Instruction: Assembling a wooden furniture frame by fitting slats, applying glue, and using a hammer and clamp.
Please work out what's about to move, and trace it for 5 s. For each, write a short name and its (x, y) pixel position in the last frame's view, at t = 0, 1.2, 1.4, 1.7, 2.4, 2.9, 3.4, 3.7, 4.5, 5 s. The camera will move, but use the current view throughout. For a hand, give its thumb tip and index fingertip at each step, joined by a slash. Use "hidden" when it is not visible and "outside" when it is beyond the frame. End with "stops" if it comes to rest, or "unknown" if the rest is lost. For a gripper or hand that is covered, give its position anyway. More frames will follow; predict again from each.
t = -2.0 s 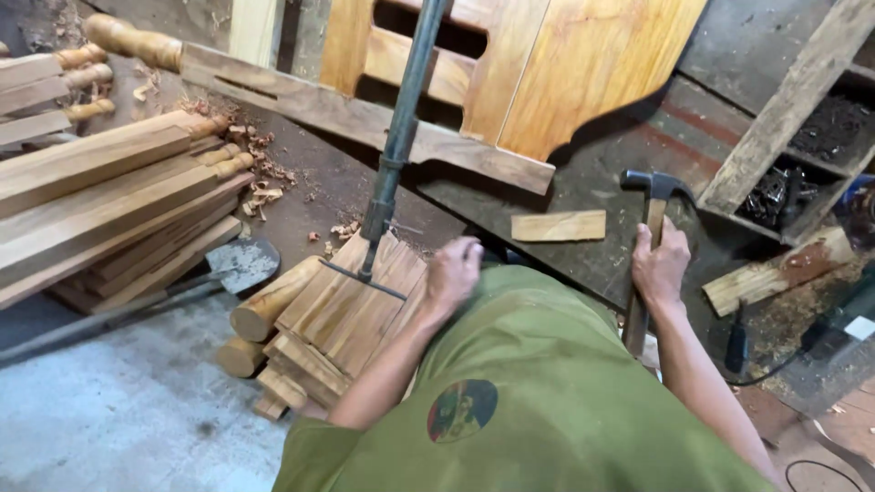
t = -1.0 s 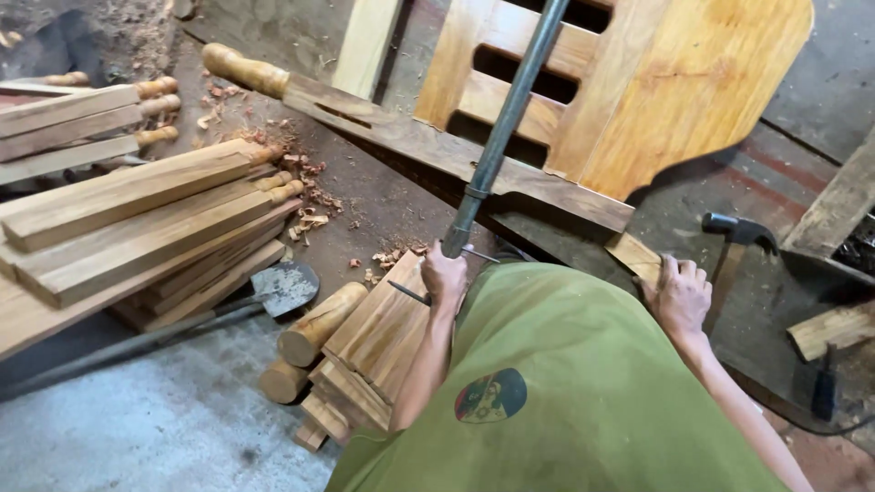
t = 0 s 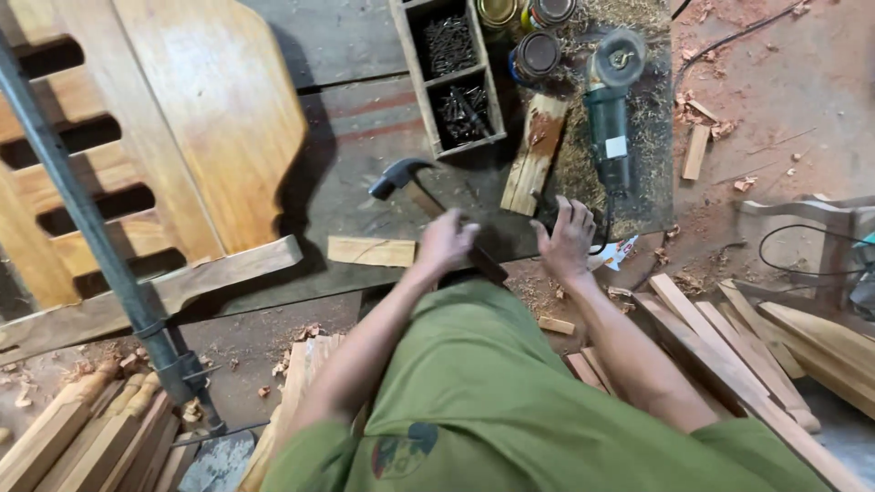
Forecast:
wooden board with brown glue paste: (535, 154) (365, 211) (147, 360) outside (122, 431) (191, 422) (202, 413) (208, 404) (226, 405) (225, 405)
chisel with black handle: hidden (515, 234) (389, 247) (220, 266) (218, 240) (229, 238) (232, 236) (252, 229) (223, 207) (222, 207)
left hand: (474, 226)/(468, 218) (389, 298)/(375, 272) (230, 399)/(212, 388) outside (129, 491)/(148, 468) (201, 480)/(215, 462) (216, 467)/(228, 451) (220, 458)/(232, 442) (236, 462)/(251, 434) (234, 464)/(251, 434)
right hand: (532, 221)/(552, 201) (514, 242)/(511, 220) (402, 252)/(385, 229) (240, 266)/(221, 259) (233, 245)/(232, 238) (246, 243)/(240, 239) (249, 235)/(247, 231) (261, 232)/(264, 224) (261, 224)/(240, 243) (254, 218)/(242, 233)

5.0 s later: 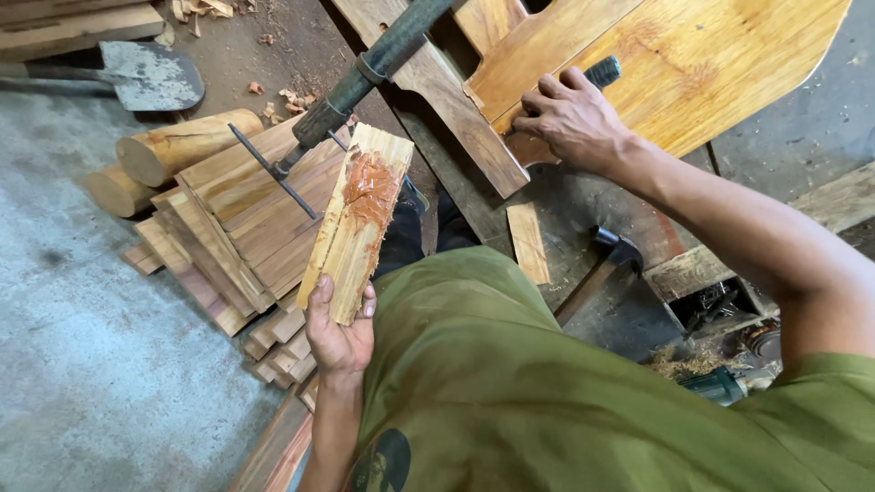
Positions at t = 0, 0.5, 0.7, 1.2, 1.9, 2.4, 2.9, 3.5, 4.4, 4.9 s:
chisel with black handle: (561, 101) (562, 109) (563, 104) (589, 122) (525, 154) (527, 160) (543, 184) (586, 151) (571, 127) (578, 134)
right hand: (548, 130)/(527, 124) (551, 150)/(518, 130) (550, 152)/(519, 132) (571, 143)/(547, 128) (512, 160)/(521, 151) (513, 157)/(519, 157) (533, 184)/(536, 185) (558, 163)/(559, 166) (548, 160)/(537, 153) (559, 161)/(536, 152)

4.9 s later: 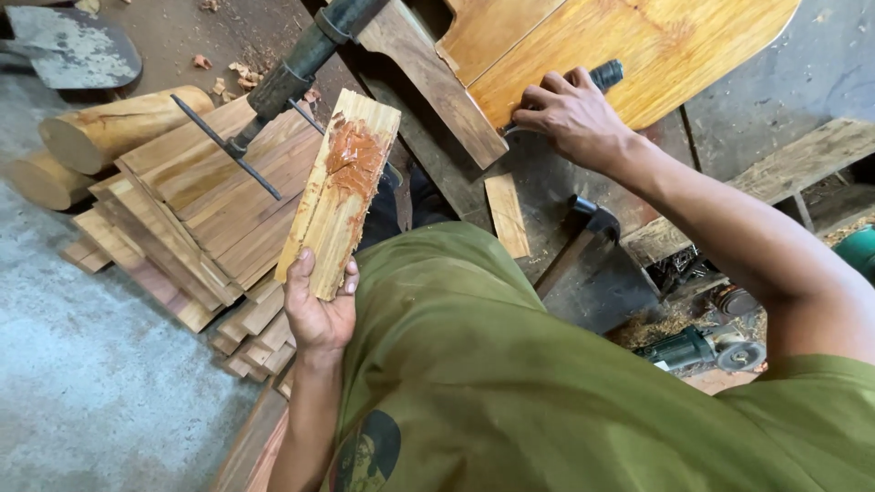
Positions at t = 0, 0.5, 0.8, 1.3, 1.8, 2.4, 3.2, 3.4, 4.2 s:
wooden board with brown glue paste: (340, 193) (341, 192) (334, 190) (341, 185) (344, 187) (337, 193) (363, 167) (380, 153) (395, 127)
chisel with black handle: (561, 100) (557, 100) (555, 139) (530, 161) (562, 130) (554, 94) (497, 179) (442, 204) (462, 247)
left hand: (304, 252)/(321, 231) (305, 249)/(322, 231) (305, 248)/(316, 232) (307, 242)/(321, 231) (309, 241)/(319, 229) (303, 252)/(319, 233) (313, 215)/(334, 212) (328, 194)/(357, 196) (331, 169)/(344, 175)
right hand: (541, 129)/(518, 119) (540, 122)/(516, 113) (546, 161)/(543, 145) (516, 163)/(520, 154) (538, 140)/(528, 138) (533, 127)/(512, 119) (490, 180)/(491, 174) (425, 208)/(430, 199) (446, 220)/(433, 223)

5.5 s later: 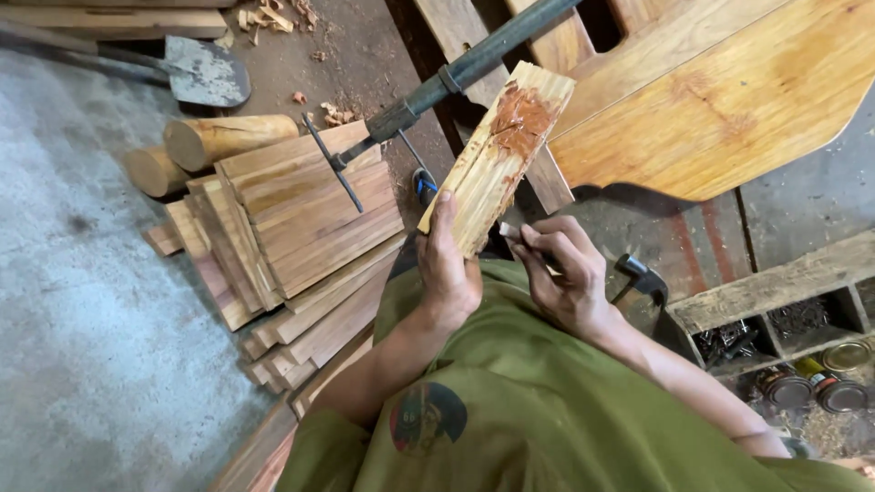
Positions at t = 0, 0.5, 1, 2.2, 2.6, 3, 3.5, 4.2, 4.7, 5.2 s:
wooden board with brown glue paste: (498, 157) (441, 136) (415, 161) (402, 161) (397, 163) (396, 166) (400, 165) (403, 168) (443, 168) (491, 172)
chisel with black handle: (539, 251) (590, 218) (574, 172) (591, 201) (585, 192) (591, 202) (610, 225) (614, 233) (569, 205) (511, 247)
left hand: (481, 247)/(448, 192) (406, 180)/(407, 177) (379, 193)/(386, 200) (365, 201)/(372, 206) (359, 203)/(368, 205) (358, 207)/(366, 205) (359, 197)/(363, 212) (366, 194)/(369, 202) (401, 196)/(414, 196) (448, 186)/(461, 197)
right hand: (515, 250)/(522, 244) (568, 218)/(578, 214) (560, 177)/(571, 178) (563, 183)/(569, 183) (557, 169)/(569, 173) (560, 175)/(571, 184) (580, 202)/(585, 201) (586, 217)/(592, 214) (541, 206)/(553, 201) (489, 239)/(496, 238)

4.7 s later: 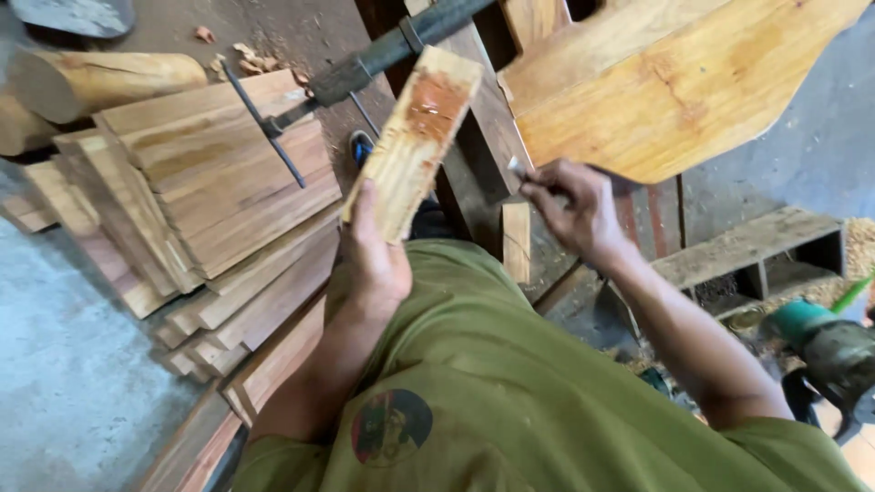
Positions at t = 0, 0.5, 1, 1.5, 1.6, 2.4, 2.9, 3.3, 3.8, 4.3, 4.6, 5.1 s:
wooden board with brown glue paste: (416, 142) (472, 150) (480, 136) (423, 126) (425, 129) (416, 122) (396, 133) (396, 130) (410, 130) (418, 131) (440, 138) (476, 142)
chisel with black handle: (547, 189) (491, 234) (511, 267) (564, 167) (550, 164) (558, 185) (575, 135) (572, 138) (584, 170) (592, 179) (585, 167) (497, 218)
left hand: (368, 174)/(379, 172) (425, 166)/(435, 176) (434, 160)/(431, 154) (377, 153)/(383, 159) (380, 151)/(386, 160) (371, 147)/(379, 155) (353, 175)/(359, 159) (353, 172)/(362, 158) (365, 171)/(373, 158) (377, 163)/(382, 164) (397, 168)/(401, 168) (428, 162)/(433, 166)
right hand: (519, 188)/(530, 183) (467, 226)/(475, 224) (493, 237)/(485, 246) (555, 175)/(556, 166) (543, 167)/(547, 162) (547, 183)/(551, 184) (546, 131)/(536, 121) (538, 130)/(529, 125) (559, 167)/(546, 160) (563, 182)/(560, 180) (573, 163)/(571, 160) (479, 212)/(485, 210)

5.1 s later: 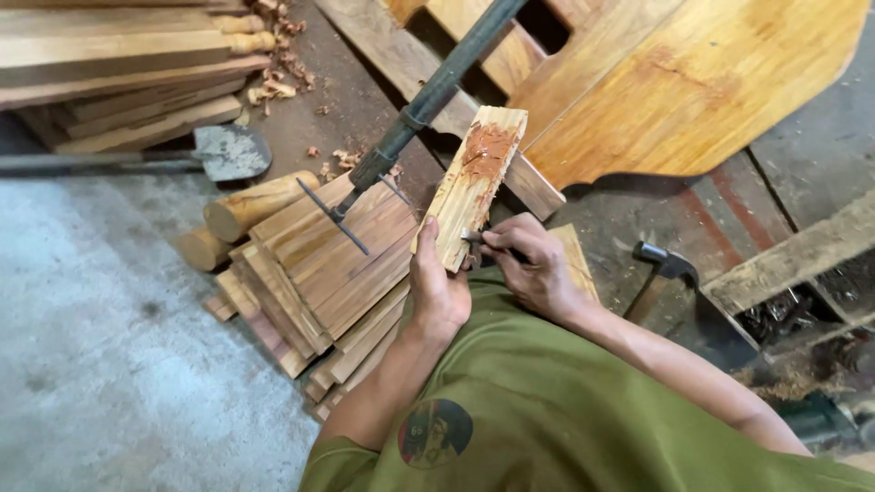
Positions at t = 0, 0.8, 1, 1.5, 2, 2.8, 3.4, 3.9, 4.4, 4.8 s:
wooden board with brown glue paste: (472, 186) (354, 184) (340, 184) (332, 185) (334, 184) (388, 180) (363, 128) (313, 107) (303, 94) (302, 99)
chisel with black handle: (500, 247) (524, 142) (518, 138) (526, 146) (547, 162) (476, 187) (509, 179) (512, 138) (530, 155) (515, 136)
left hand: (430, 215)/(444, 214) (326, 216)/(350, 237) (318, 213)/(342, 234) (306, 222)/(336, 243) (308, 223)/(339, 242) (337, 207)/(364, 222) (306, 175)/(335, 172) (268, 147)/(292, 154) (264, 133)/(285, 138) (264, 137)/(284, 140)
right hand: (482, 245)/(487, 243) (513, 142)/(516, 142) (504, 141)/(511, 138) (519, 150)/(529, 152) (540, 168)/(547, 171) (456, 185)/(462, 185) (486, 175)/(495, 173) (499, 140)/(507, 143) (524, 165)/(537, 170) (504, 152)/(515, 158)

